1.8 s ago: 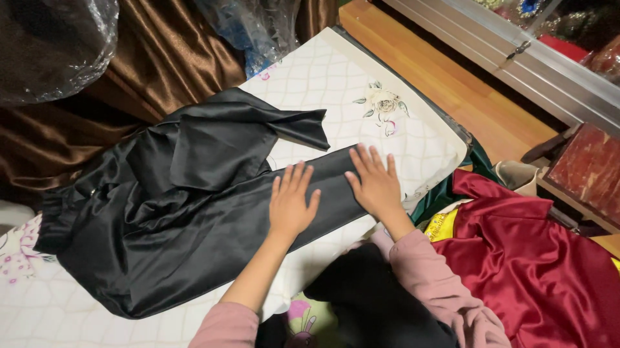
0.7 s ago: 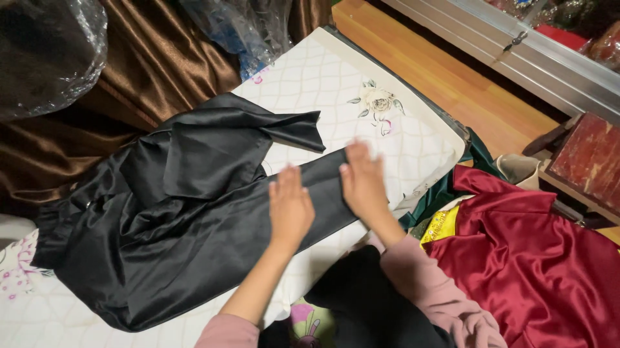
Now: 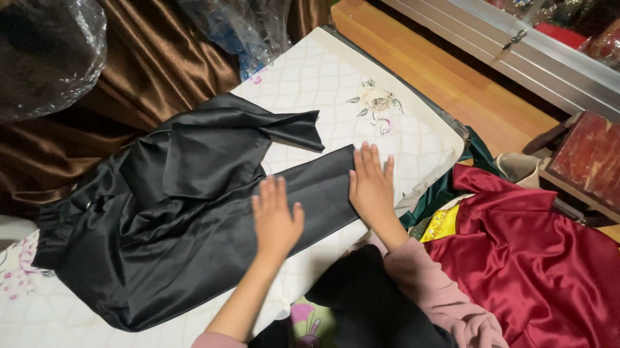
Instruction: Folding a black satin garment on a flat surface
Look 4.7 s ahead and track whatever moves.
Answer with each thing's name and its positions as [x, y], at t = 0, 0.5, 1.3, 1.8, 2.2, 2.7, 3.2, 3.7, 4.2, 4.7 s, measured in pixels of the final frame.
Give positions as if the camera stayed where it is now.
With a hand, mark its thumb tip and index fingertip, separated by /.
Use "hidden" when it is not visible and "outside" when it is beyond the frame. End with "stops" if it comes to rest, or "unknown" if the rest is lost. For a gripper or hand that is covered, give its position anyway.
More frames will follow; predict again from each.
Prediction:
black satin buttoned jacket: [182, 209] [182, 209] [182, 209] [182, 209] [182, 209] [182, 209] [187, 234] [142, 257] [114, 266] [133, 251]
left hand: [298, 207]/[281, 179] [298, 205]/[287, 177] [260, 240]/[245, 215] [191, 270]/[166, 258] [250, 257]/[240, 232] [185, 287]/[161, 269] [193, 299]/[177, 282] [137, 280]/[173, 262] [100, 335]/[100, 319] outside/[47, 341]
right hand: [351, 172]/[354, 150] [325, 175]/[322, 150] [287, 222]/[277, 196] [301, 208]/[296, 185] [254, 251]/[237, 226] [274, 226]/[269, 200] [263, 203]/[257, 180] [191, 263]/[178, 260] [180, 266]/[182, 264] [199, 223]/[206, 227]

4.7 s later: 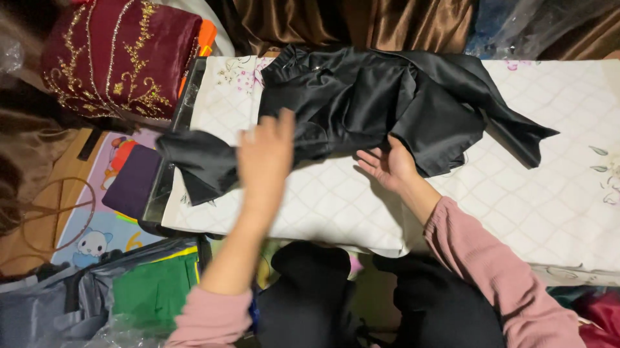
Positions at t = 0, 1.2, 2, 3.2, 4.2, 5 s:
black satin buttoned jacket: [363, 108] [367, 113] [396, 141] [382, 143] [391, 144] [396, 138]
left hand: [283, 130]/[286, 112] [333, 152]/[338, 159] [394, 183]/[385, 178] [402, 100]/[395, 94] [424, 233]/[431, 218] [310, 115]/[284, 103]
right hand: [390, 132]/[380, 140] [478, 109]/[479, 117] [513, 186]/[534, 235] [506, 103]/[511, 138] [545, 108]/[599, 102] [374, 190]/[373, 163]

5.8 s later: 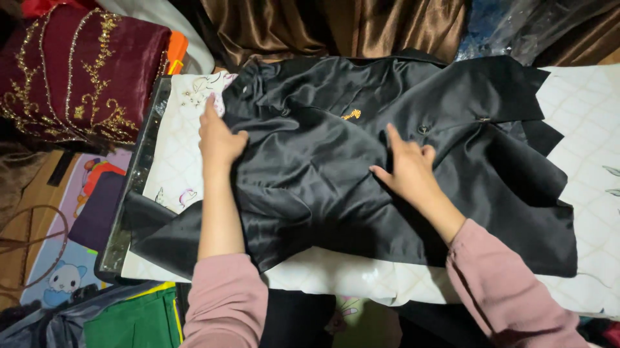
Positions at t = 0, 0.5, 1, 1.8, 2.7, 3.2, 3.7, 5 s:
black satin buttoned jacket: [378, 155] [385, 154] [390, 159] [391, 164] [376, 160] [386, 166] [386, 160] [375, 168]
left hand: [243, 134]/[210, 97] [358, 122]/[363, 115] [314, 112]/[285, 104] [361, 194]/[355, 192] [374, 245]/[376, 235] [416, 257]/[406, 247] [417, 186]/[392, 180] [361, 146]/[356, 139]
right hand: [376, 170]/[391, 127] [381, 187]/[374, 172] [386, 189]/[379, 173] [440, 170]/[437, 161] [527, 197]/[551, 207] [557, 194]/[581, 202] [548, 179]/[560, 173] [527, 188]/[543, 164]

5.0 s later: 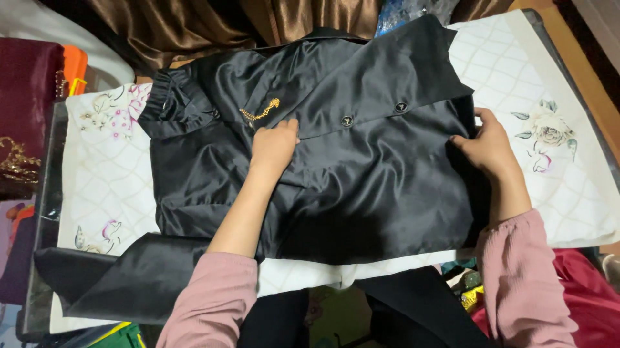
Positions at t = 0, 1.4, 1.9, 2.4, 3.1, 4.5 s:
black satin buttoned jacket: [315, 155] [317, 149] [327, 145] [329, 149] [319, 145] [325, 152]
left hand: [295, 136]/[288, 130] [159, 173]/[148, 166] [224, 110]/[198, 92] [186, 96]/[168, 102] [159, 138]/[135, 106] [260, 105]/[261, 99]
right hand: [459, 142]/[469, 115] [308, 164]/[302, 130] [332, 156]/[332, 127] [335, 154]/[335, 126] [324, 99]/[326, 88] [306, 260]/[282, 222]

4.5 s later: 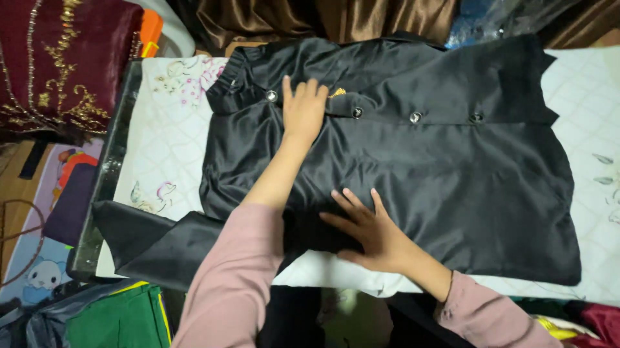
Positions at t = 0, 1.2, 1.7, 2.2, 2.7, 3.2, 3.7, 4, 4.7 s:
left hand: [319, 97]/[322, 91] [435, 164]/[439, 135] [412, 174]/[416, 145] [385, 186]/[384, 150] [417, 243]/[424, 207] [369, 212]/[357, 172] [415, 172]/[421, 146] [391, 162]/[385, 130] [411, 168]/[411, 137]
right hand: [341, 258]/[324, 215] [460, 147]/[462, 123] [474, 172]/[489, 146] [478, 199]/[493, 173] [410, 220]/[412, 189] [503, 219]/[528, 197] [420, 167]/[425, 139] [470, 160]/[483, 135] [447, 159]/[456, 132]

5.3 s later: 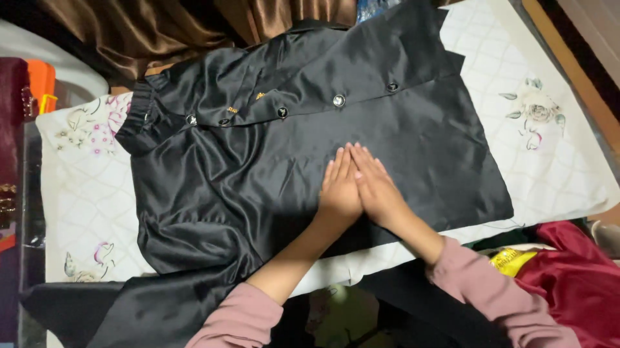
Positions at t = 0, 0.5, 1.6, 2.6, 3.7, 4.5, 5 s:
left hand: [361, 183]/[355, 153] [300, 187]/[286, 158] [305, 210]/[300, 178] [196, 252]/[144, 266] [140, 204]/[122, 211] [156, 135]/[143, 132] [252, 162]/[250, 137]
right hand: [357, 174]/[352, 147] [433, 164]/[446, 137] [335, 211]/[319, 179] [292, 249]/[268, 209] [261, 221]/[247, 186] [261, 170]/[252, 148] [250, 166]/[243, 144]

